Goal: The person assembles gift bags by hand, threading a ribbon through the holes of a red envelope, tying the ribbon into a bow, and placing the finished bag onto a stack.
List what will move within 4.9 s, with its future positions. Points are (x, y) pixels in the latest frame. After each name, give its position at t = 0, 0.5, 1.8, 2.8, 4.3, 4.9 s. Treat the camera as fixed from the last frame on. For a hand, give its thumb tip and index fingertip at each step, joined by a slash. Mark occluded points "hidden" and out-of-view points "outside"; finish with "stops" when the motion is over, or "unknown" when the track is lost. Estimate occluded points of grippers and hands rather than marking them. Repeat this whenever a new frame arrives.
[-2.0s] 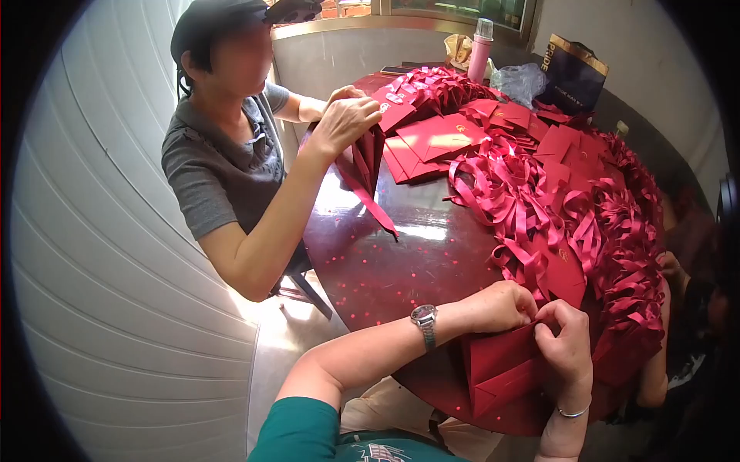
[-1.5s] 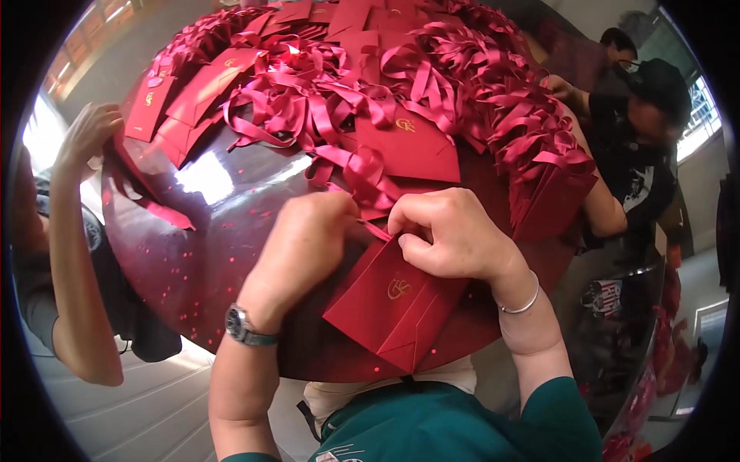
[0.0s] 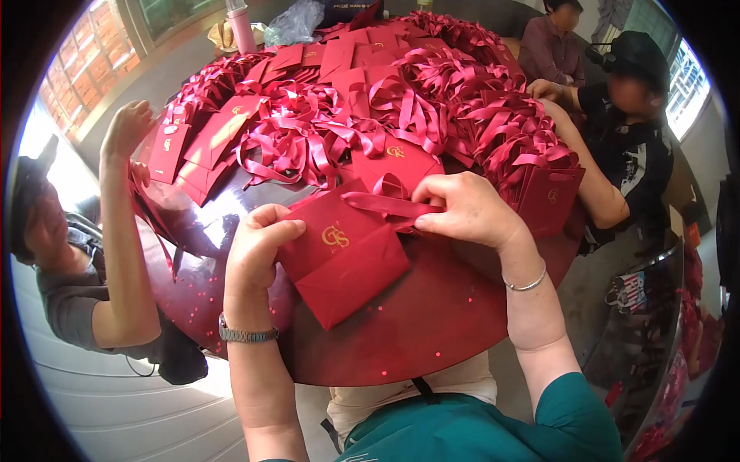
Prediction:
red paper gift bag with gold logo: (343, 254) (329, 245) (389, 284) (394, 280) stops
pink satin ribbon: (387, 206) (392, 212) (366, 214) stops
left hand: (297, 223)/(294, 222) (282, 221)/(280, 221) (376, 245)/(374, 237) (216, 186)/(250, 176) (179, 196)/(203, 176) (173, 200)/(196, 176)
right hand: (425, 222)/(423, 202) (473, 236)/(455, 232) (379, 231)/(379, 227) stops

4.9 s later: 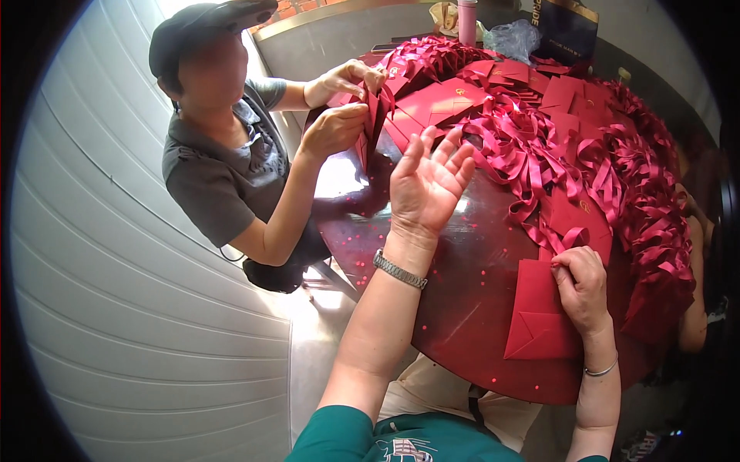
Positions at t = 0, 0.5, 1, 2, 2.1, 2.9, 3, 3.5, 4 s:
red paper gift bag with gold logo: (546, 312) (546, 313) (554, 299) (551, 308) (549, 308) (572, 306) (572, 305) (579, 296) (566, 294)
pink satin ribbon: (555, 247) (558, 249) (551, 238) (555, 246) (554, 246) (577, 249) (581, 247) (590, 232) hidden
left hand: (412, 134)/(434, 127) (328, 124)/(356, 96) (534, 234)/(537, 223) (303, 293)/(334, 288) (302, 289)/(332, 286) (555, 266)/(559, 240) (555, 273)/(557, 253) (556, 263)/(561, 254) (559, 258)/(560, 246)
right hand: (557, 266)/(560, 264) (558, 268)/(560, 265) (560, 255)/(560, 250) (566, 260)/(568, 257) (566, 260)/(568, 257) (580, 260)/(585, 252) (582, 258)/(587, 253) (596, 254)/(602, 242) (580, 260)/(584, 262)

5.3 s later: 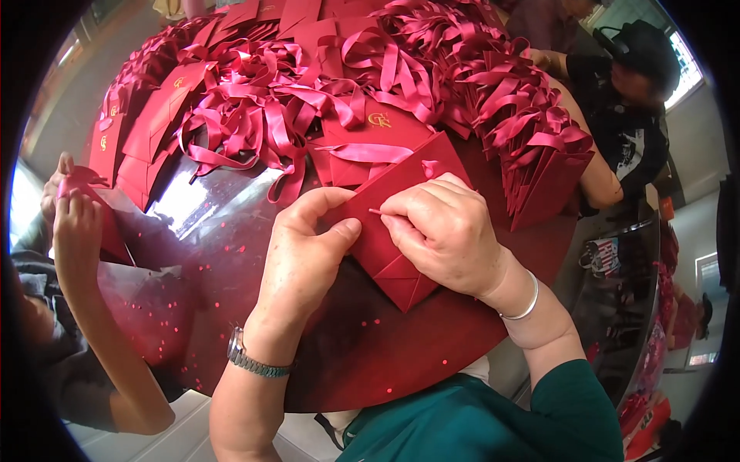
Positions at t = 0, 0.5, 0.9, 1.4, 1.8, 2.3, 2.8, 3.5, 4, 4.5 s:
red paper gift bag with gold logo: (402, 225) (400, 225) (412, 231) (409, 230) (409, 226) (405, 204) (418, 248) (412, 269) (412, 279) (392, 284)
pink satin ribbon: (430, 173) (428, 174) (418, 218) (415, 220) (426, 177) (416, 172) hidden hidden hidden (317, 219)
left hand: (360, 224)/(356, 198) (362, 229)/(360, 201) (360, 222)/(362, 211) (359, 224)/(362, 213) (353, 231)/(348, 217) (358, 231)/(347, 219) (383, 219)/(382, 203) (377, 240)/(378, 240) (353, 240)/(353, 237) (255, 194)/(251, 198)
right hand: (394, 214)/(395, 212) (389, 219)/(390, 215) (392, 214)/(393, 209) (390, 216)/(391, 212) (385, 222)/(385, 221) (381, 224)/(382, 220) (403, 211)/(395, 189) (389, 250)/(387, 239) (403, 257)/(389, 240) (399, 256)/(375, 244)

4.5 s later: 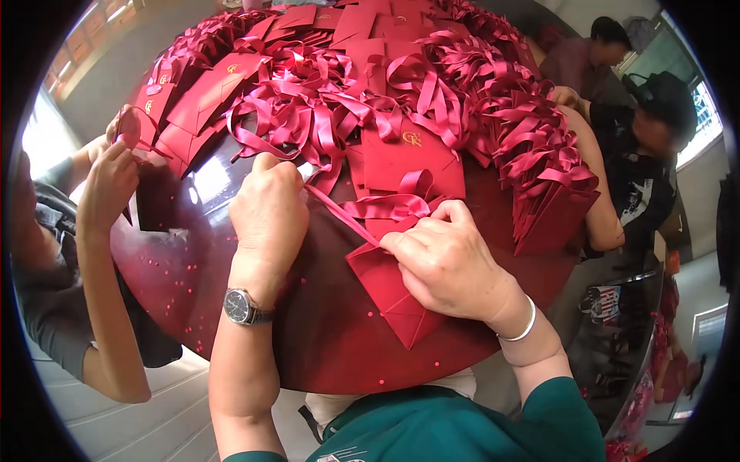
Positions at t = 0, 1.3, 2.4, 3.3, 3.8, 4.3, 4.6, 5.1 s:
red paper gift bag with gold logo: (402, 283) (420, 298) (422, 259) (410, 263) (554, 217) (438, 271) (396, 288) (398, 280)
pink satin ribbon: (343, 217) (413, 233) (417, 208) (385, 231) hidden hidden hidden hidden
pink satin ribbon: hidden hidden hidden hidden hidden hidden (319, 226) (383, 196)
left hand: (292, 185)/(288, 187) (395, 251)/(405, 243) (392, 198)/(389, 197) (321, 189)/(339, 174) (364, 210)/(367, 197) (362, 199)/(358, 199) (289, 152)/(292, 148) (377, 206)/(377, 192)
right hand: (411, 260)/(393, 245) (417, 213)/(415, 206) (445, 207)/(430, 176) (439, 217)/(417, 185) (539, 244)/(543, 203) (438, 285)/(435, 251) (386, 247)/(375, 195) (396, 216)/(386, 182)

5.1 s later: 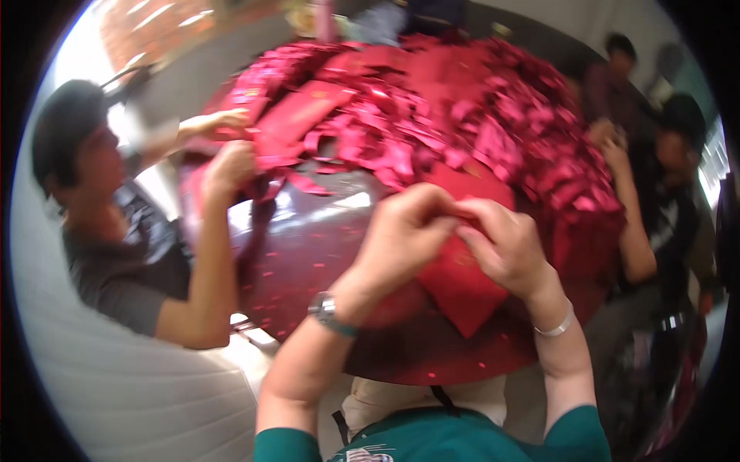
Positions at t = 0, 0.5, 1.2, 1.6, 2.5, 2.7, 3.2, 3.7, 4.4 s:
red paper gift bag with gold logo: (465, 277) (469, 273) (461, 280) (463, 285) (469, 293) (466, 287) (466, 285) (470, 309) (444, 316)
pink satin ribbon: (460, 211) (593, 273) (461, 232) (465, 235) (468, 230) (466, 231) (464, 231) (494, 269) (475, 291)
left hand: (455, 218)/(456, 208) (445, 236)/(441, 220) (450, 239)/(444, 221) (452, 245)/(451, 236) (458, 241)/(461, 231) (456, 230)/(461, 225) (455, 230)/(455, 229) (467, 254)/(466, 252) (447, 258)/(448, 254)
right hand: (468, 228)/(464, 200) (676, 244)/(678, 224) (476, 236)/(477, 236) (474, 236)/(475, 234) (475, 237)/(475, 236) (478, 238)/(480, 236) (474, 240)/(476, 234) (484, 248)/(482, 240) (466, 265)/(467, 256)

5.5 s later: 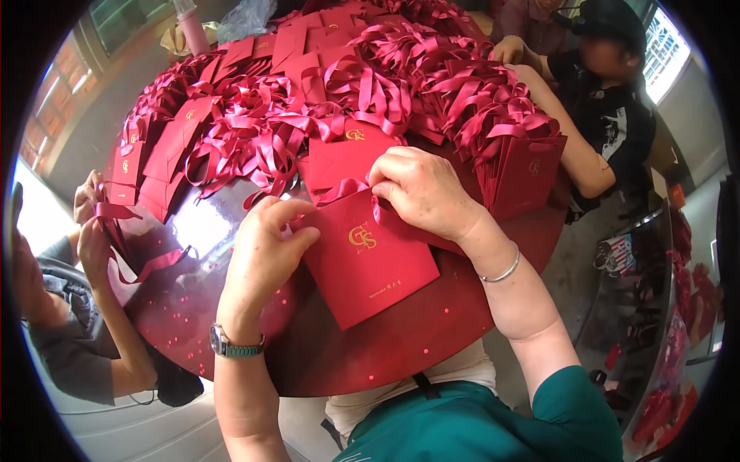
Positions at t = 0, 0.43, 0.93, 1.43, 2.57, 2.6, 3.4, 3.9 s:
red paper gift bag with gold logo: (368, 254) (354, 244) (357, 243) (370, 239) (370, 251) (371, 249) (370, 239) (369, 234)
pink satin ribbon: (377, 208) (415, 229) (422, 223) (414, 249) (319, 206) (320, 205) (345, 218) (343, 213)
left hand: (310, 233)/(310, 211) (298, 223)/(297, 201) (302, 217)/(296, 198) (310, 221)/(311, 211) (321, 220)/(324, 212) (320, 221)/(323, 213) (324, 221)/(333, 216) (327, 219)/(334, 212)
right hand: (381, 190)/(382, 184) (422, 171)/(414, 159) (495, 248)/(494, 243) (462, 306)/(435, 268) (332, 207)/(338, 201) (330, 209)/(336, 203) (352, 220)/(356, 215) (352, 215)/(357, 211)

